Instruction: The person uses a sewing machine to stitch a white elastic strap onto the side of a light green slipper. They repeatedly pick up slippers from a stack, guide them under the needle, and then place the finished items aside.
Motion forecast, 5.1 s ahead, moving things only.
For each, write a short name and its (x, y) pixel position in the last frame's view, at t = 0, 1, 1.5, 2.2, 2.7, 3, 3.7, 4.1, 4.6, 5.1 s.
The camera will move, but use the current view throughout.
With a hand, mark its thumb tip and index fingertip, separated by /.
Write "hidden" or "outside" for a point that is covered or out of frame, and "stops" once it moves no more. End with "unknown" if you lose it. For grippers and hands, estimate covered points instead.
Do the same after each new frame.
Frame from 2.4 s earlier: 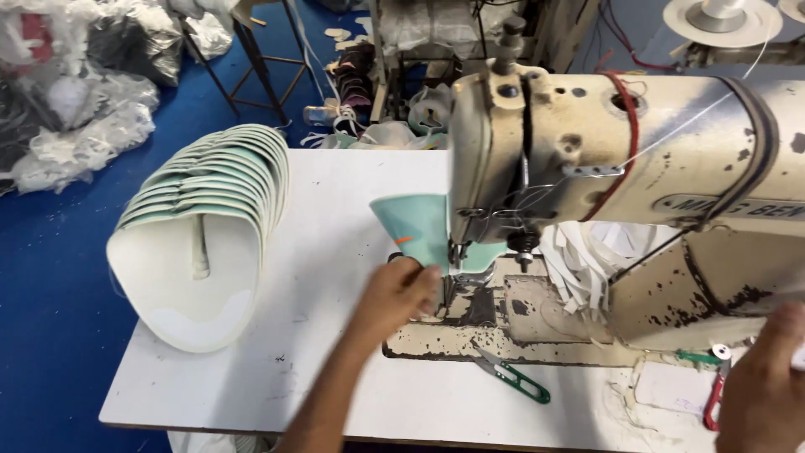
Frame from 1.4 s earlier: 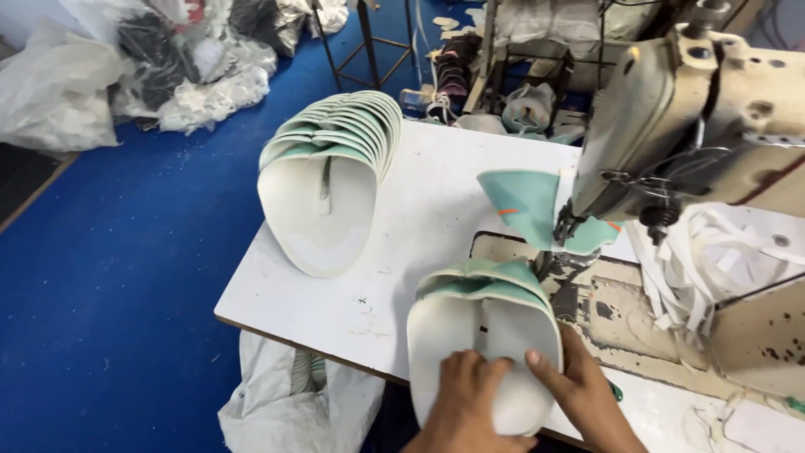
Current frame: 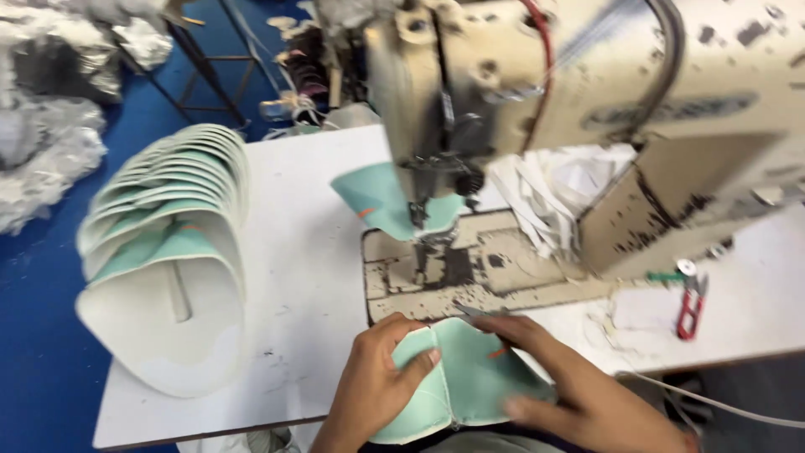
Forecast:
light green slipper upper: (455, 377) (457, 351) (440, 392) (475, 394) (474, 399) (468, 376) (423, 294) (433, 284) (446, 272) (443, 279)
white elastic strap: hidden (573, 288) (473, 386) (478, 388) (479, 389) (470, 368) (436, 286) (434, 280) stops
left hand: (435, 353)/(427, 333) (423, 317)/(420, 307) (446, 338)/(455, 325) (461, 347)/(464, 344) (463, 346)/(461, 342) (453, 329)/(452, 322) (413, 241)/(412, 244) (412, 227)/(412, 227) (415, 230)/(413, 223) (407, 235)/(396, 210)
right hand: (504, 409)/(480, 328) (561, 282)/(567, 273) (473, 354)/(475, 338) (484, 350)/(488, 331) (484, 349)/(488, 331) (474, 324)/(479, 308) (428, 242)/(452, 225) (427, 225)/(448, 223) (594, 257)/(609, 224) (542, 355)/(512, 328)

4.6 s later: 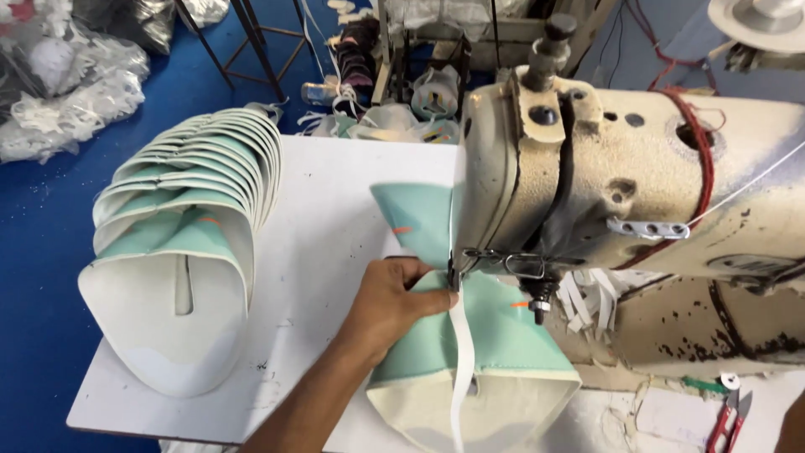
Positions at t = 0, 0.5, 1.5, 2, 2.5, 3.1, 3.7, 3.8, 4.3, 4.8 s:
light green slipper upper: (419, 218) (419, 218) (419, 218) (419, 218) (419, 218) (419, 218) (327, 241) (315, 263) (319, 251) (338, 246)
light green slipper upper: (475, 359) (471, 354) (470, 358) (476, 355) (484, 342) (487, 335) (504, 311) (499, 316) (486, 317) (488, 308)
white elastic strap: (463, 359) (458, 358) (445, 365) (448, 362) (452, 363) (453, 368) (475, 328) (479, 321) (499, 285) (497, 281)
left hand: (452, 303)/(449, 289) (442, 307)/(435, 272) (445, 365)/(451, 340) (446, 347)/(455, 324) (441, 350)/(454, 310) (433, 363)/(450, 312) (454, 301)/(452, 323) (450, 302)/(449, 329) (451, 292)/(452, 305) (450, 280)/(451, 296)
right hand: (642, 380)/(667, 346) outside/(530, 430) (471, 362)/(458, 347) (472, 348)/(459, 337) (480, 322)/(451, 316) (495, 342)/(464, 341) (539, 320)/(569, 284) (500, 355)/(537, 286) (455, 368)/(482, 283) (458, 353)/(480, 279)

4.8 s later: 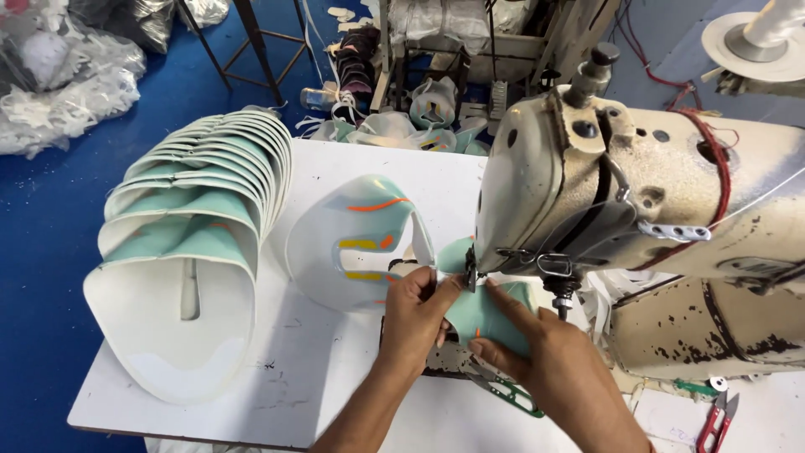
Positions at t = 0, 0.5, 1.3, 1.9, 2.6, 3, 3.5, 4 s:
light green slipper upper: (355, 243) (342, 289) (347, 359) (342, 380) (409, 131) hidden hidden hidden
light green slipper upper: (491, 308) (510, 292) (510, 292) (510, 292) (486, 294) (441, 277) (434, 272) (431, 277)
white elastic strap: (506, 279) (457, 307) (457, 307) (457, 307) (459, 317) (460, 323) (462, 314) (464, 327)
green thread snips: (509, 393) (509, 393) (464, 375) (450, 347) (479, 389) stops
left hand: (461, 278)/(461, 294) (471, 366)/(469, 337) (440, 358)/(429, 306) (426, 376)/(416, 325) (438, 287)/(450, 310) (448, 305)/(457, 327) (455, 305)/(456, 335) (448, 311)/(448, 329)
right hand: (470, 348)/(489, 278) (535, 361)/(555, 350) (455, 351)/(445, 361) (452, 351)/(456, 382) (487, 373)/(505, 339) (497, 368)/(476, 324) (517, 382)/(470, 311) (518, 394)/(472, 329)

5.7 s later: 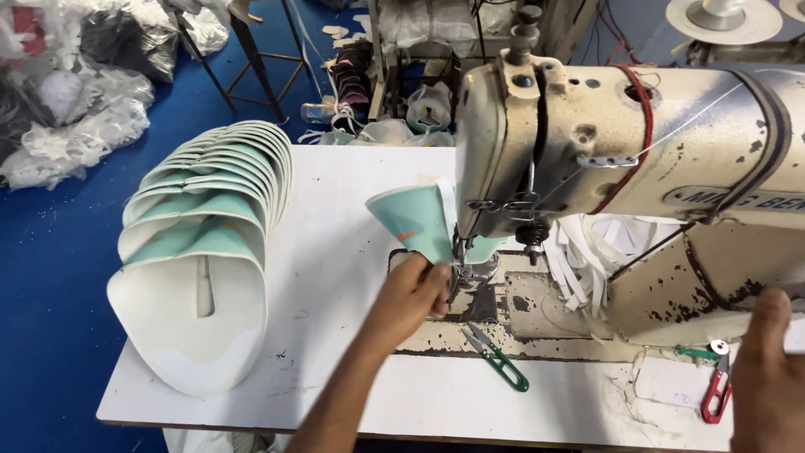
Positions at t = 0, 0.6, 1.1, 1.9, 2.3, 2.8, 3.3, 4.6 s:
light green slipper upper: (189, 311) (234, 366) (468, 424) (497, 433) (491, 407) (495, 408) (478, 427) outside
white elastic strap: hidden hidden hidden hidden hidden hidden (630, 326) (496, 448)
left hand: (444, 267)/(445, 281) (289, 373)/(243, 321) outside/(454, 407) (445, 409)/(442, 389) (452, 379)/(446, 353) (458, 385)/(455, 360) (458, 380)/(451, 363) (484, 400)/(485, 395)
right hand: (753, 330)/(798, 311) (464, 409)/(463, 390) (529, 445)/(505, 395) (547, 222)/(557, 219) (553, 232)/(565, 227) (520, 257)/(534, 258) (632, 303)/(641, 299) (506, 412)/(513, 383)

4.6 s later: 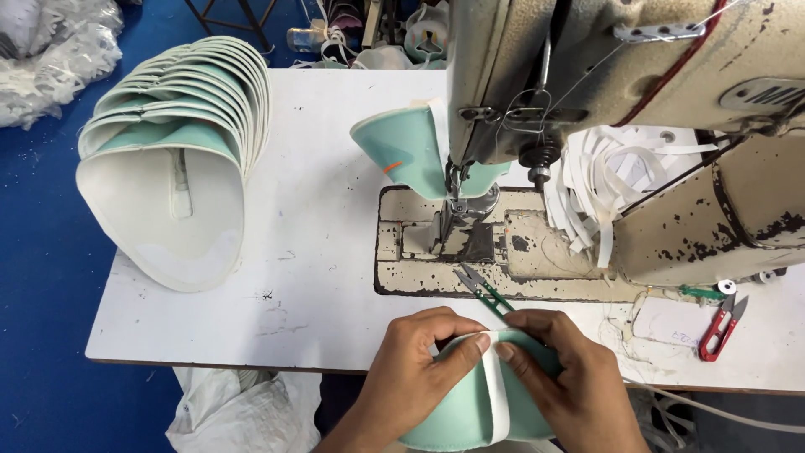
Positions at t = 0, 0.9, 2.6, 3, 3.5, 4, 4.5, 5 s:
light green slipper upper: (481, 396) (441, 286) (455, 252) (477, 258) (489, 250) (485, 209) (508, 218) (512, 226)
white elastic strap: (496, 388) (439, 279) (420, 259) (397, 271) (457, 262) (459, 235) (465, 240) (462, 262)
left hand: (486, 340)/(485, 336) (458, 285)/(458, 282) (439, 214)/(438, 204) (431, 250)/(452, 212) (428, 248)/(445, 219) (442, 259)/(450, 229) (438, 246)/(450, 219) (431, 260)/(453, 216)
right hand: (507, 352)/(515, 325) (490, 298)/(500, 285) unknown

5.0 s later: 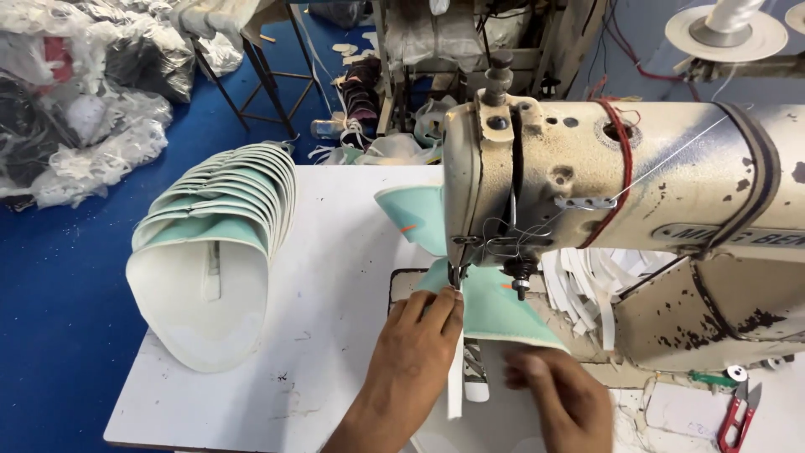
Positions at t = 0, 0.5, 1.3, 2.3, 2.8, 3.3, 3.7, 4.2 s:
light green slipper upper: (415, 216) (406, 240) (334, 255) (338, 318) (330, 358) (333, 150) hidden hidden
light green slipper upper: (497, 333) (510, 365) (479, 285) (474, 302) (474, 302) (474, 302) (403, 269) (423, 262)
white elastic strap: hidden (428, 242) (384, 239) hidden hidden hidden hidden hidden
white elastic strap: (455, 365) (503, 323) (465, 258) (420, 300) (420, 300) (420, 300) (426, 304) (442, 299)
green thread snips: hidden hidden (481, 364) (492, 371) (435, 339) (469, 369) (476, 380) (476, 380)
left hand: (435, 343)/(455, 301) (453, 284)/(465, 291) (449, 284)/(448, 292) (422, 328)/(427, 308) (418, 344)/(421, 340) (327, 218)/(299, 213) (444, 302)/(450, 313) (445, 299)/(448, 319)
right hand: (528, 364)/(516, 361) (566, 264)/(589, 251) (466, 341)/(482, 284) (499, 384)/(498, 366) (443, 339)/(444, 358) (469, 383)/(483, 370) (469, 336)/(468, 301) (505, 357)/(463, 307)

